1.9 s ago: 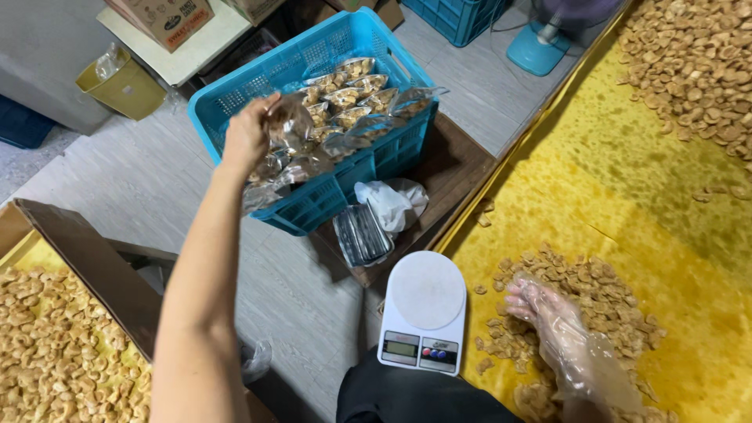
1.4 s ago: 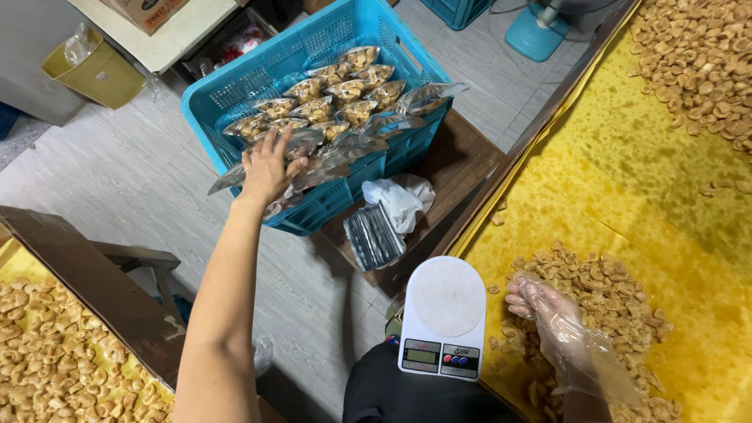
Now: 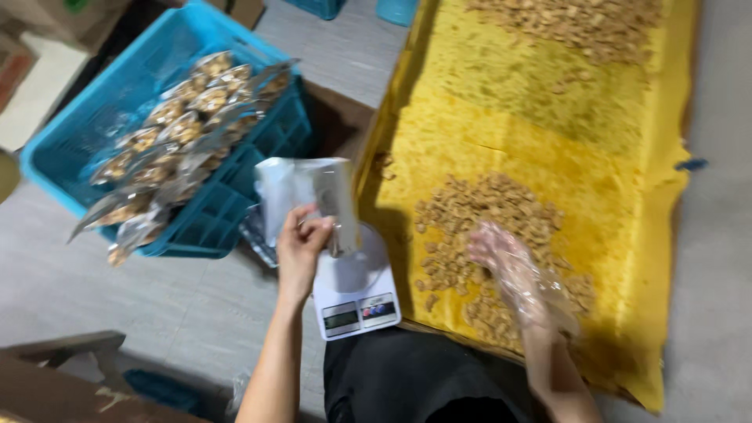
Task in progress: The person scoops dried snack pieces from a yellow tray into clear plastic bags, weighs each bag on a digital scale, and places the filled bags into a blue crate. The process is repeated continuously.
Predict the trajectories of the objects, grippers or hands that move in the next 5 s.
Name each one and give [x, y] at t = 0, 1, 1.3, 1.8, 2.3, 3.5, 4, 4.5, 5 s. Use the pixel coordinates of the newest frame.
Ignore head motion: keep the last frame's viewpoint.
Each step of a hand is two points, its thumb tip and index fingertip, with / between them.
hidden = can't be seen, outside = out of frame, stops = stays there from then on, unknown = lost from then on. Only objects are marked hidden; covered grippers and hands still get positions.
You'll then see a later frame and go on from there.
clear silver-backed snack pouch: [308, 202] [498, 318] [498, 326] [509, 236] [515, 201] [538, 259] [534, 257] [501, 256] [533, 266]
left hand: [326, 228]/[318, 211] [540, 297]/[517, 304] [532, 310]/[522, 316] [490, 245]/[492, 243] [499, 250]/[505, 246] [489, 230]/[471, 192] [456, 222]/[450, 205] [455, 221]/[454, 214] [455, 220]/[455, 228]
right hand: [488, 234]/[483, 222] [526, 253]/[538, 213] [527, 273]/[526, 236] [548, 262]/[538, 243] [522, 257]/[511, 258] [539, 270]/[529, 266] [661, 370]/[617, 296] [552, 294]/[541, 283] [594, 302]/[575, 287]

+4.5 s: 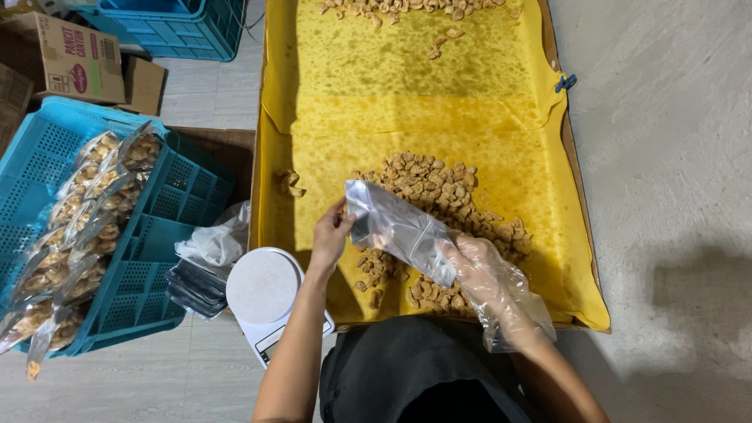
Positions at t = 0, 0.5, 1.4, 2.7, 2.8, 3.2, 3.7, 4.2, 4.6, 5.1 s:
clear silver-backed snack pouch: [402, 231] [424, 231] [363, 227] [407, 241] [422, 240] [470, 235] [467, 227] [428, 221] [406, 229] [401, 236]
handful of dried snack pieces: hidden hidden hidden [474, 268] [485, 252] [510, 214] [469, 224] hidden hidden hidden
left hand: [353, 214]/[352, 208] [353, 213]/[359, 221] [345, 240]/[357, 205] [383, 256]/[401, 223] [404, 254]/[419, 221] [468, 256]/[462, 210] [467, 248]/[463, 202] [418, 233]/[422, 201] [393, 240]/[395, 208] [390, 249]/[393, 219]
right hand: [451, 250]/[441, 244] [465, 248]/[454, 239] [465, 267]/[500, 234] [461, 266]/[464, 248] [485, 244]/[483, 232] [552, 206]/[541, 180] [524, 201]/[508, 187] [534, 258]/[555, 253] [451, 308]/[471, 264] [451, 304]/[463, 278]

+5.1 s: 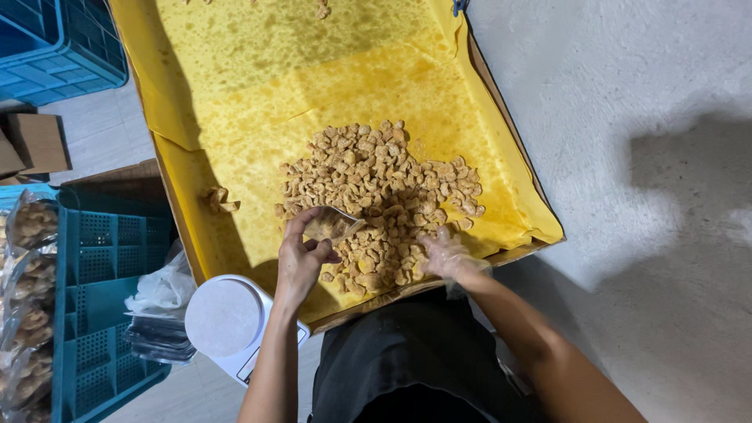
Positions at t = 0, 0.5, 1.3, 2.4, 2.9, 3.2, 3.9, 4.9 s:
clear silver-backed snack pouch: [333, 226] [347, 226] [373, 201] [360, 210] [352, 217] [350, 221] [377, 230] [359, 223]
handful of dried snack pieces: hidden [422, 258] [385, 174] hidden hidden hidden hidden hidden
left hand: [326, 242]/[319, 211] [338, 243]/[329, 207] [387, 225]/[355, 181] [362, 224]/[353, 190] [336, 242]/[343, 199] [337, 243]/[339, 202] [358, 248]/[367, 199] [369, 237]/[359, 203]
right hand: [415, 269]/[420, 239] [422, 268]/[422, 244] [391, 168]/[391, 139] [479, 175]/[483, 164] [449, 192]/[476, 158] [442, 200]/[450, 169] [445, 196]/[449, 175] [357, 204]/[359, 179]

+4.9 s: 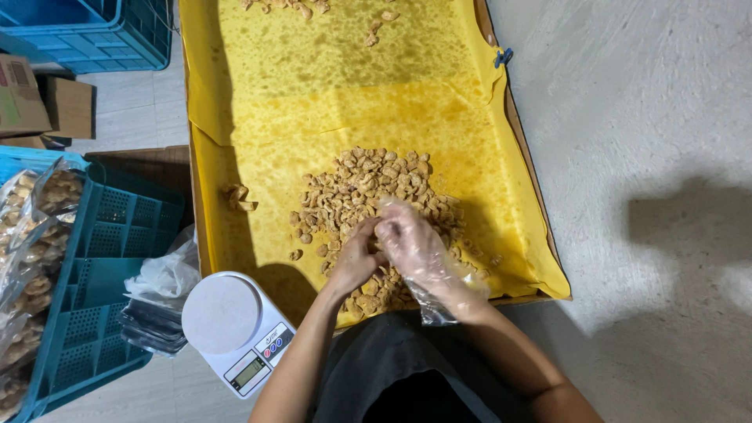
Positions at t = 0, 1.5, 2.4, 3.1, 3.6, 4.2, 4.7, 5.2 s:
clear silver-backed snack pouch: [378, 241] [378, 222] [359, 238] [195, 316] [147, 339] [151, 334] [153, 326] [157, 315]
left hand: [386, 256]/[381, 222] [372, 239]/[375, 213] [342, 243]/[345, 213] [178, 336]/[174, 295] [103, 363]/[96, 330] [95, 335]/[107, 337] [112, 324]/[111, 320] [149, 324]/[142, 313]
right hand: [383, 223]/[388, 199] [437, 243]/[433, 220] [438, 230]/[435, 209] [384, 243]/[375, 229] [375, 242]/[368, 230] [383, 240]/[375, 227] [389, 238]/[384, 227] [397, 239]/[391, 227]

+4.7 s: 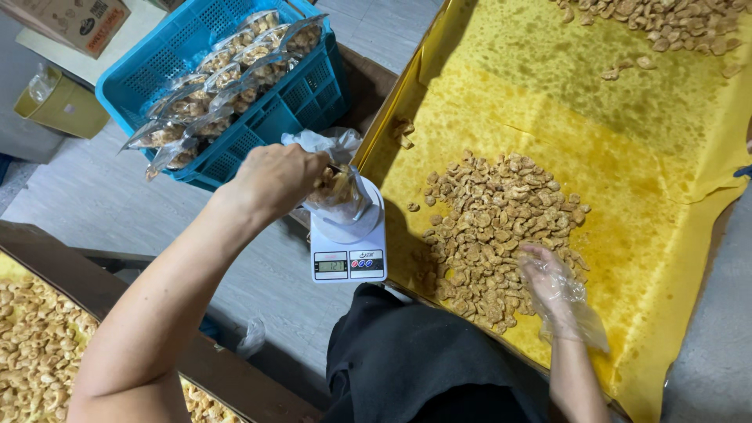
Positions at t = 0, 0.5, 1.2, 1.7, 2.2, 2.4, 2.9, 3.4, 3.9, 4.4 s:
clear silver-backed snack pouch: [337, 192] [347, 186] [526, 140] [534, 72] [569, 63] [558, 62] [574, 77] [560, 79] [556, 93] [550, 128]
left hand: [318, 169]/[316, 165] [339, 189]/[338, 176] [520, 103]/[514, 101] [574, 131]/[480, 34] [568, 153]/[535, 27] [581, 138]/[506, 31] [577, 154]/[562, 38] [560, 155]/[540, 33] [563, 153]/[530, 69] [576, 177]/[535, 56]
right hand: [519, 261]/[521, 247] [525, 266]/[524, 252] [562, 198]/[525, 177] [582, 175]/[565, 143] [592, 169]/[578, 136] [593, 177]/[586, 139] [591, 171]/[568, 144] [585, 179]/[568, 147] [584, 173]/[561, 152] [585, 148]/[590, 127]

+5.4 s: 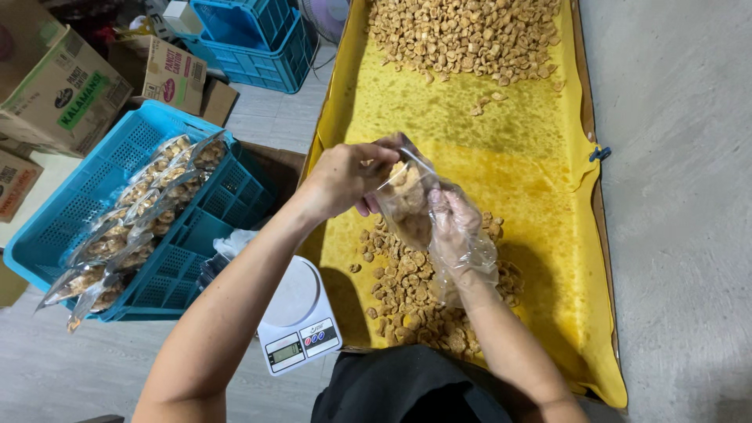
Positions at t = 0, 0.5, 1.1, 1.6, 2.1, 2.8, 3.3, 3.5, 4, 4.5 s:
clear silver-backed snack pouch: [405, 190] [425, 162] [398, 172] [392, 198] [403, 324] [390, 289] [363, 197] [355, 198] [324, 218] [320, 213]
left hand: [388, 174]/[397, 157] [396, 130]/[399, 132] [385, 155]/[373, 155] [385, 177]/[373, 174] [394, 265]/[380, 266] [380, 232]/[372, 229] [349, 160]/[335, 161] [346, 177]/[335, 179] [318, 224]/[321, 219] [308, 220]/[309, 209]
right hand: [430, 199]/[426, 190] [460, 212]/[434, 195] [438, 217]/[422, 198] [489, 296]/[444, 247] [412, 269]/[398, 255] [442, 243]/[435, 224] [461, 199]/[448, 196] [461, 201]/[451, 200] [410, 220]/[409, 217] [383, 205]/[385, 208]

